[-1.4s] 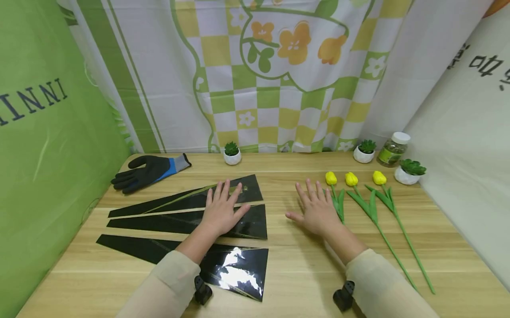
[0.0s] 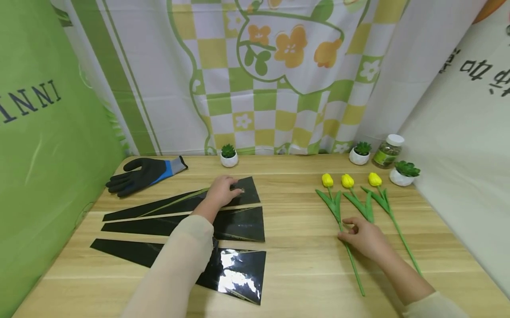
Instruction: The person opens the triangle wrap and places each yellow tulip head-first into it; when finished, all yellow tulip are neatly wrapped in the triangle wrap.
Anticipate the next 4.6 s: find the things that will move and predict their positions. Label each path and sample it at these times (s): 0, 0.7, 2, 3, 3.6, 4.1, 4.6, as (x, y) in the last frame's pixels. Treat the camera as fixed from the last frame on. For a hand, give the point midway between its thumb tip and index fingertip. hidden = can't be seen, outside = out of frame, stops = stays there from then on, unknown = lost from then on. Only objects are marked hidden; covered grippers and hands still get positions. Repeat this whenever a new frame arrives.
yellow tulip: (340, 223) (341, 225) (330, 174) (292, 185) (280, 192) stops
black triangular flower wrap: (194, 201) (194, 200) (201, 201) (204, 204) stops
left hand: (244, 185) (243, 191) (248, 187) (251, 191) stops
right hand: (343, 225) (343, 229) (326, 177) (286, 187) (277, 193) (282, 193) (297, 182)

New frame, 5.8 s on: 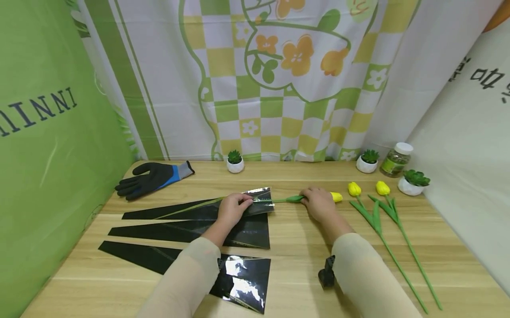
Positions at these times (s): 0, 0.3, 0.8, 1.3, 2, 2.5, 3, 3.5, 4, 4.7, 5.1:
yellow tulip: (286, 200) (277, 199) (264, 204) (267, 204) (265, 204) (250, 203) (235, 202) (222, 203) (217, 204) stops
right hand: (303, 197) (294, 196) (280, 201) (297, 192) (313, 198) (299, 194) (284, 196) (275, 198) (271, 204) (271, 203) (291, 203)

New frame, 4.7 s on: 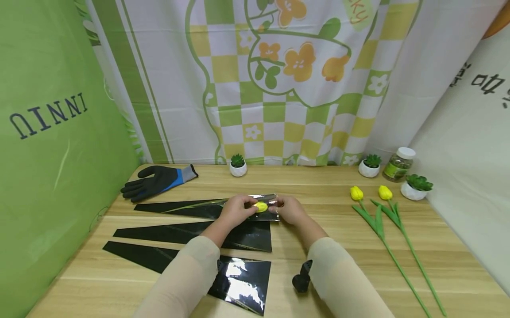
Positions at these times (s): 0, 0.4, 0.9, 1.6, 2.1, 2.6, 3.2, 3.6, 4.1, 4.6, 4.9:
yellow tulip: (218, 207) (217, 204) (219, 199) (212, 195) stops
yellow tulip: (383, 238) (383, 238) (383, 238) (383, 238) (385, 242) (382, 239) (356, 226) (342, 214) (331, 211) stops
black triangular flower wrap: (217, 208) (215, 207) (214, 203) (207, 200) stops
left hand: (262, 205) (262, 202) (261, 195) (255, 190) (254, 189) (250, 189) (247, 203) (255, 223) (255, 229) stops
right hand: (273, 206) (293, 207) (330, 216) (378, 234) (387, 240) (383, 237) (358, 225) (342, 217) (330, 211) stops

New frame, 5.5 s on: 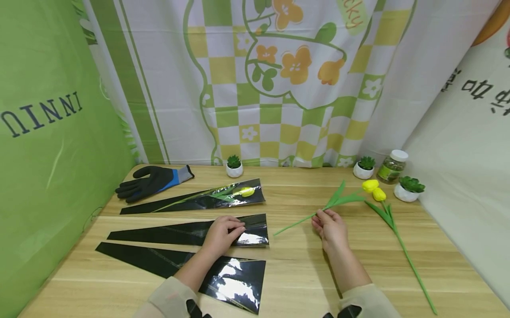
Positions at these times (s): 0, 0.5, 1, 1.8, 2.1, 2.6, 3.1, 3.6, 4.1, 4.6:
yellow tulip: (324, 209) (322, 208) (321, 208) (321, 208) (312, 210) (292, 215) (283, 219) (283, 224) stops
right hand: (322, 209) (321, 208) (320, 208) (319, 208) (310, 210) (289, 216) (281, 220) (284, 227) (288, 227) (301, 216)

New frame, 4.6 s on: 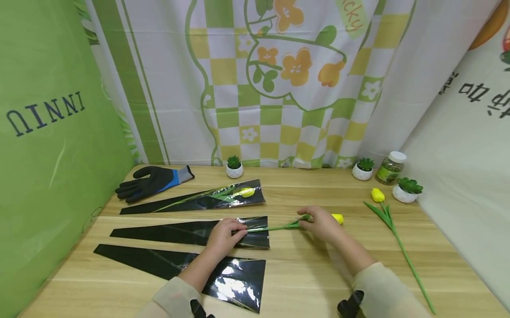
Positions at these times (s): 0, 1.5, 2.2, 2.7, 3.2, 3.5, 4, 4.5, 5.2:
yellow tulip: (285, 227) (271, 230) (253, 230) (252, 231) (252, 231) (248, 231) (235, 230) (221, 230) (207, 231)
right hand: (301, 216) (291, 229) (273, 229) (292, 222) (310, 225) (305, 225) (292, 224) (277, 224) (266, 224)

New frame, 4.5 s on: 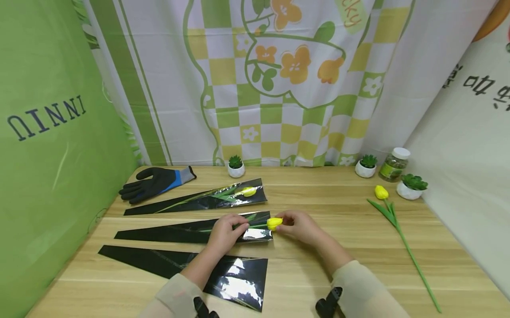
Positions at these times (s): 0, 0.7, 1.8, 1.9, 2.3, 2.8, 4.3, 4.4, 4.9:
yellow tulip: (222, 230) (208, 230) (205, 229) (205, 229) (205, 223) (205, 219) stops
black triangular flower wrap: (205, 231) (205, 231) (202, 230) (202, 229) (201, 225) (201, 222) stops
left hand: (253, 223) (253, 221) (253, 222) (252, 221) (250, 216) (250, 212) (246, 211) (246, 214) (253, 240)
right hand: (279, 223) (267, 224) (288, 221) (296, 221) (331, 219) (371, 223) (405, 237) stops

